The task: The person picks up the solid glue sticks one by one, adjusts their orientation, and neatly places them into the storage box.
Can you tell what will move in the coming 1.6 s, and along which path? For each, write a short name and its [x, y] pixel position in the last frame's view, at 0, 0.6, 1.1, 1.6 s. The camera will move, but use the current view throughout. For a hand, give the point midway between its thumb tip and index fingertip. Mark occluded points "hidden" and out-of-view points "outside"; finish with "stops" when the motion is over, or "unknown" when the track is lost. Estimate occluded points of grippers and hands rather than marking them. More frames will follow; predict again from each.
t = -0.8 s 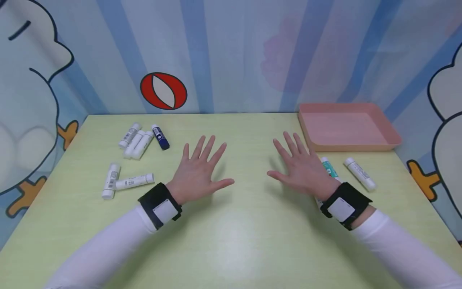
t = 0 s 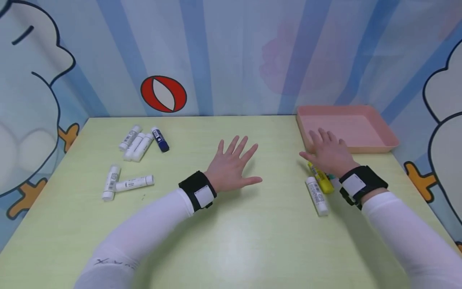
pink plastic tray: [346, 128] [346, 128] [343, 129] [323, 130]
right hand: [299, 144] [306, 147] [302, 149] [286, 151]

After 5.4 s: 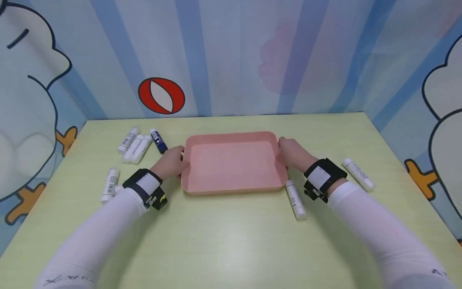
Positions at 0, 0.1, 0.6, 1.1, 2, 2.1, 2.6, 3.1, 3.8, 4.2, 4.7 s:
pink plastic tray: [233, 163] [233, 164] [233, 171] [236, 177] stops
white glue stick: [295, 200] [295, 200] [295, 200] [295, 200] [295, 200] [298, 198] [305, 194] [307, 188] [260, 171] [242, 180] [237, 175]
left hand: [191, 157] [191, 159] [191, 165] [192, 170] [192, 171] [192, 171] [191, 171] [193, 169] [216, 160] [231, 176] [225, 177]
right hand: [274, 151] [274, 153] [276, 161] [278, 166] [294, 188] [292, 190] [298, 194] [298, 188] [258, 174] [241, 181] [243, 170]

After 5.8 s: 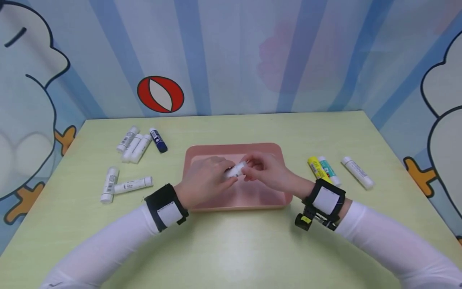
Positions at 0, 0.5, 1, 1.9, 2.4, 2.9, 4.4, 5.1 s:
white glue stick: [232, 172] [224, 171] [207, 164] [200, 174] [194, 177] stops
left hand: [235, 173] [229, 171] [214, 156] [209, 158] [204, 163] [203, 163] [192, 172] [192, 172]
right hand: [240, 166] [259, 152] [278, 164] [277, 165] [276, 166] [276, 166] [297, 157] [313, 176]

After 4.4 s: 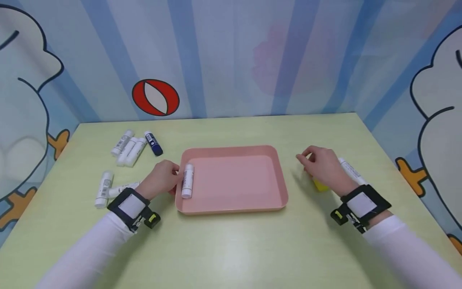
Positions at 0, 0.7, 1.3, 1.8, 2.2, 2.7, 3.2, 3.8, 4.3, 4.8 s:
yellow glue stick: [317, 180] [310, 172] [304, 166] [266, 165] [246, 183] [240, 186] [239, 186] [223, 169] [214, 170] [205, 176]
left hand: [188, 175] [188, 174] [185, 157] [223, 163] [234, 178] [233, 186] [233, 187] [222, 175] [221, 163] [212, 168]
right hand: [292, 158] [308, 177] [302, 171] [266, 167] [248, 183] [242, 186] [241, 185] [265, 163] [275, 167] [274, 171]

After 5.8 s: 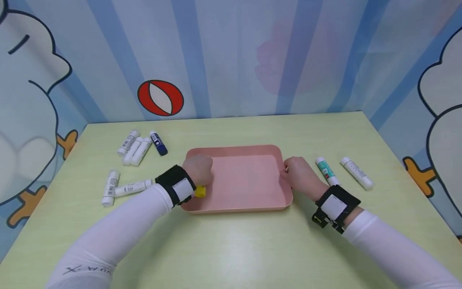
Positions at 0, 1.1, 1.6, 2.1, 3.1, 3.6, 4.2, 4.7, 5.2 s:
teal and white glue stick: [327, 172] [327, 172] [327, 172] [327, 171] [321, 168] [299, 160] [261, 174] [244, 180] [239, 183]
left hand: [211, 172] [210, 163] [190, 165] [194, 171] [194, 172] [191, 155] [228, 164] [236, 176] [235, 183]
right hand: [277, 171] [297, 160] [317, 166] [321, 173] [319, 177] [298, 166] [266, 178] [252, 182] [246, 183]

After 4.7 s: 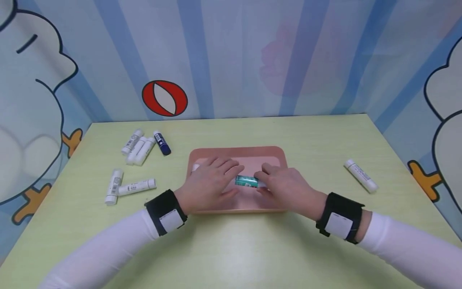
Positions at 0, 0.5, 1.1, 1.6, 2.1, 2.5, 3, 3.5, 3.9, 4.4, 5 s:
teal and white glue stick: [247, 181] [242, 184] [218, 163] [214, 161] [214, 160] [218, 171] [218, 178] [214, 181] stops
left hand: [240, 177] [239, 184] [220, 165] [218, 162] [221, 155] [224, 164] [224, 171] [219, 176] [219, 170] [193, 160] [195, 171]
right hand: [255, 183] [250, 184] [277, 159] [282, 165] stops

